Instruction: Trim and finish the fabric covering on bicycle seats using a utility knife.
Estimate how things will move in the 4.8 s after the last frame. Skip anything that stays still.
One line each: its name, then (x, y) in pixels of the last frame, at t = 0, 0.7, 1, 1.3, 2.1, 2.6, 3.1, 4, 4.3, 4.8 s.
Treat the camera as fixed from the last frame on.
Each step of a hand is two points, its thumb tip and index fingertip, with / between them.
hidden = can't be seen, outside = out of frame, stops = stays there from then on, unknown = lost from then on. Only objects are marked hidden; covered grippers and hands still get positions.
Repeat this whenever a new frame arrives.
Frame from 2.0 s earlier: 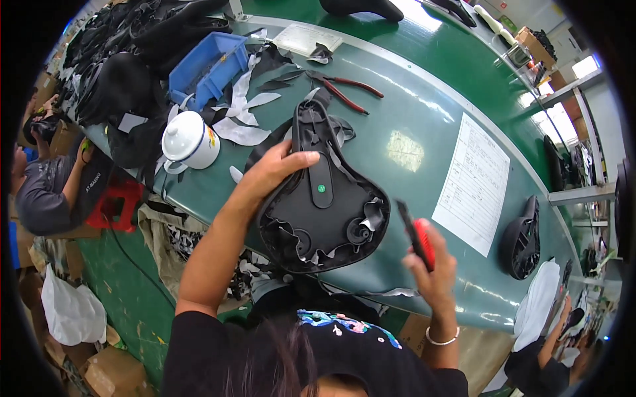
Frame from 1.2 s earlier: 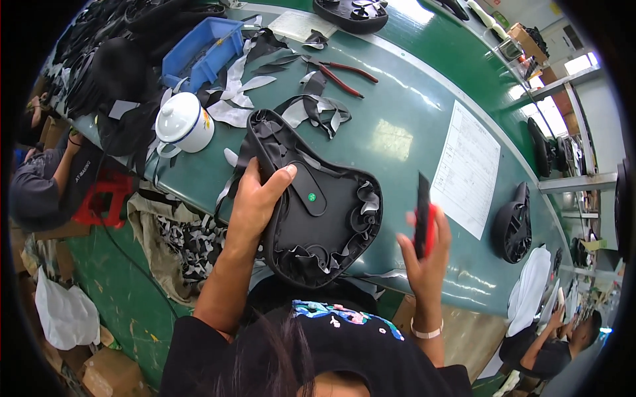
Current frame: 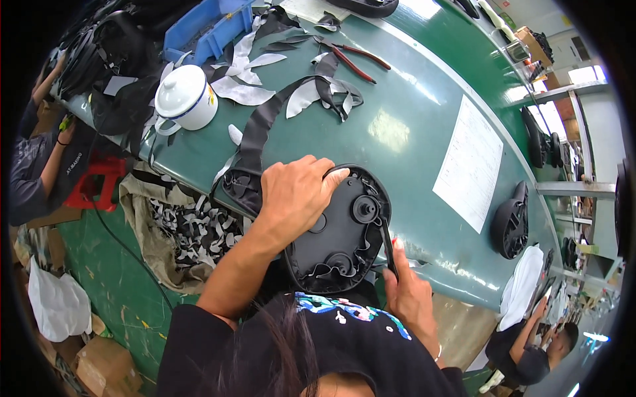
red utility knife: (390, 248) (445, 194) (419, 178) (399, 209) (412, 211) (411, 243) (497, 185) (430, 187) (438, 191) (400, 216)
black bicycle seat: (323, 220) (317, 187) (312, 187) (317, 189) (337, 218) (408, 8) stops
black bicycle seat: (534, 139) (534, 139) (534, 139) (534, 139) (534, 139) (534, 139) (534, 139) (468, 92) (433, 102) (387, 120)
black and grey fabric strip: hidden hidden (365, 177) (353, 122) (340, 165) (261, 58) (391, 183) (363, 183) hidden hidden
left hand: (346, 174)/(328, 170) (333, 138)/(316, 120) (373, 162)/(370, 155) (363, 125)/(359, 123) (331, 172)/(326, 150) (294, 56)/(292, 73) (373, 186)/(376, 181) (400, 95)/(386, 94) (368, 102)/(354, 108) (340, 117)/(328, 121)
right hand: (386, 275)/(397, 241) (439, 192)/(448, 166) (403, 195)/(421, 159) (405, 225)/(408, 192) (419, 227)/(415, 192) (413, 260)/(428, 228) (487, 185)/(495, 179) (419, 194)/(416, 178) (426, 210)/(444, 177) (388, 238)/(405, 202)

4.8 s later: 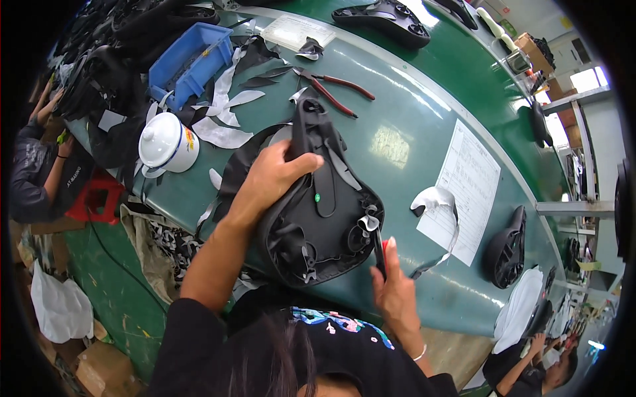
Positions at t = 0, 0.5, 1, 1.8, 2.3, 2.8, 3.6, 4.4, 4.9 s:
red utility knife: (382, 254) (415, 203) (412, 231) (384, 230) (404, 215) (397, 267) (485, 293) (356, 284) (405, 242)
black bicycle seat: (318, 210) (293, 246) (308, 237) (310, 226) (322, 240) (310, 279) (344, 256) (394, 19) (394, 19)
black bicycle seat: (507, 252) (507, 252) (507, 252) (507, 252) (507, 252) (507, 252) (507, 252) (327, 208) (317, 204)
left hand: (316, 161)/(309, 161) (270, 186)/(251, 168) (361, 203)/(353, 202) (361, 185)/(350, 174) (297, 154)/(321, 162) (294, 190)/(300, 188) (343, 188)/(321, 167) (318, 178)/(319, 172) (340, 170)/(329, 156)
right hand: (370, 275)/(387, 242) (397, 214)/(416, 186) (400, 245)/(421, 210) (385, 251)/(391, 219) (411, 231)/(402, 206) (407, 288)/(403, 259) (487, 282)/(494, 276) (346, 292)/(351, 276) (393, 259)/(390, 225)

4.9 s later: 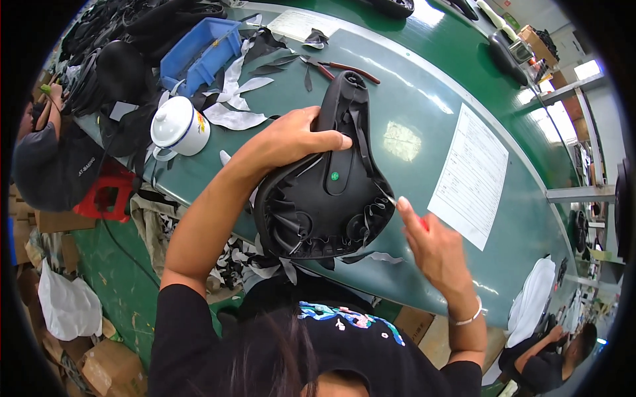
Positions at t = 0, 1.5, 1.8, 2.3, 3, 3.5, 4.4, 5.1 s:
red utility knife: (417, 220) (393, 223) (392, 229) (407, 206) (403, 260) (473, 222) (436, 10) (506, 110)
black bicycle seat: (328, 189) (325, 205) (325, 197) (332, 229) (342, 242) (339, 175) outside outside
black bicycle seat: (507, 59) (507, 59) (507, 59) (507, 59) (507, 59) (507, 59) (507, 59) (448, 45)
left hand: (349, 143)/(338, 134) (338, 135)/(341, 140) (349, 111)/(340, 114) (146, 127)/(199, 198) (225, 44)/(247, 63) (310, 116)/(306, 132) (385, 136)/(380, 140) (395, 126)/(383, 131)
right hand: (406, 239)/(401, 202) (389, 243)/(402, 208) (399, 240)/(405, 206) (421, 230)/(407, 198) (398, 277)/(411, 243) (455, 223)/(469, 210) (427, 3)/(433, 2) (500, 105)/(499, 95)

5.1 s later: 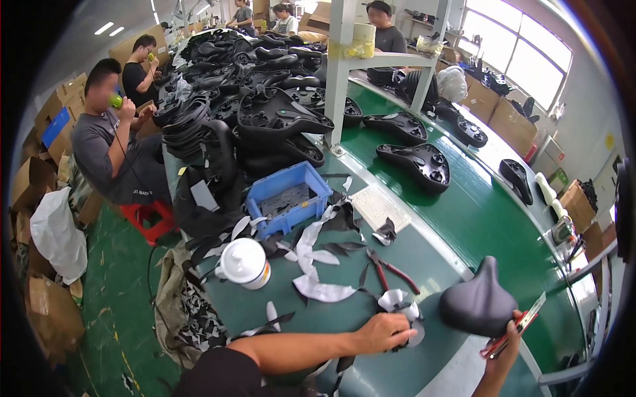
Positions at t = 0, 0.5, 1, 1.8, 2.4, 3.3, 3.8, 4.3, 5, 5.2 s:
red utility knife: (515, 328) outside (396, 391) (450, 379) outside (393, 386) (399, 385) outside outside outside
black bicycle seat: (479, 301) (363, 338) (340, 353) (331, 378) (324, 374) (337, 374) outside (335, 390) outside outside
left hand: (413, 335)/(403, 334) (354, 324)/(357, 316) (361, 334)/(362, 325) (305, 354)/(288, 329) (373, 376)/(370, 372) (380, 345)/(383, 341) (318, 349)/(330, 372) (357, 355)/(357, 344) (264, 256)/(282, 279) (323, 297)/(314, 285)
right hand: (511, 324)/(515, 312) outside/(351, 390) outside/(394, 384) (432, 383)/(451, 368) outside outside/(402, 383) (412, 396)/(406, 375) outside outside outside

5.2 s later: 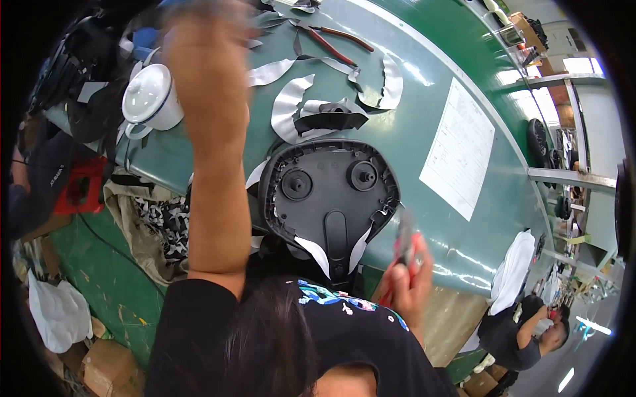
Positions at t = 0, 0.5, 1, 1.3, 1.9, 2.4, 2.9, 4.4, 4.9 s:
red utility knife: (403, 253) (415, 193) (424, 201) (420, 208) (383, 225) (395, 248) (409, 251) (435, 151) (403, 191)
black bicycle seat: (332, 200) (323, 168) (327, 168) (344, 175) (322, 170) (326, 170) (331, 172) outside outside
black bicycle seat: hidden hidden hidden hidden hidden hidden hidden (363, 132) (313, 177)
left hand: (242, 35)/(228, 43) (339, 226)/(342, 214) (356, 176)/(367, 163) (354, 123)/(334, 104) (364, 194)/(350, 200) (343, 210)/(346, 204) (358, 198)/(357, 188) (302, 154)/(314, 149) (331, 106)/(323, 97)
right hand: (384, 267)/(411, 234) (413, 199)/(427, 172) (410, 210)/(418, 194) (411, 215)/(419, 197) (387, 242)/(393, 208) (385, 255)/(392, 228) (408, 258)/(405, 230) (407, 159)/(415, 137) (407, 205)/(410, 171)

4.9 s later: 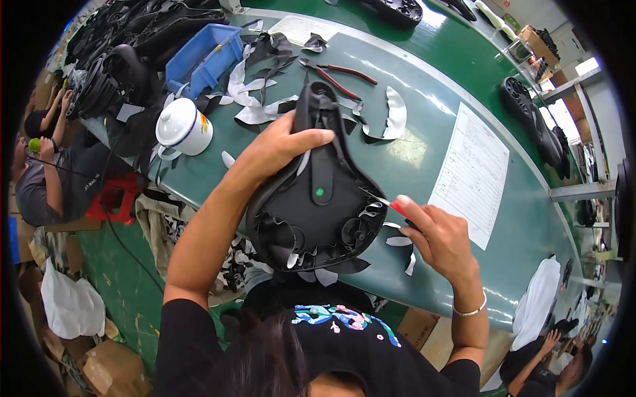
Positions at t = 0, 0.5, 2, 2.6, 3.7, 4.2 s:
red utility knife: (402, 210) (384, 270) (389, 190) (387, 196) (406, 220) (400, 220)
black bicycle seat: (316, 197) (313, 213) (318, 195) (300, 227) (324, 231) (321, 231)
left hand: (327, 131)/(326, 125) (286, 155)/(285, 151) (349, 138)/(342, 132) (206, 141)/(232, 205) (348, 151)/(348, 152) (362, 153)/(353, 177)
right hand: (409, 225)/(407, 189) (378, 284)/(393, 251) (393, 217)/(395, 181) (405, 218)/(384, 189) (411, 234)/(401, 199) (409, 242)/(402, 206)

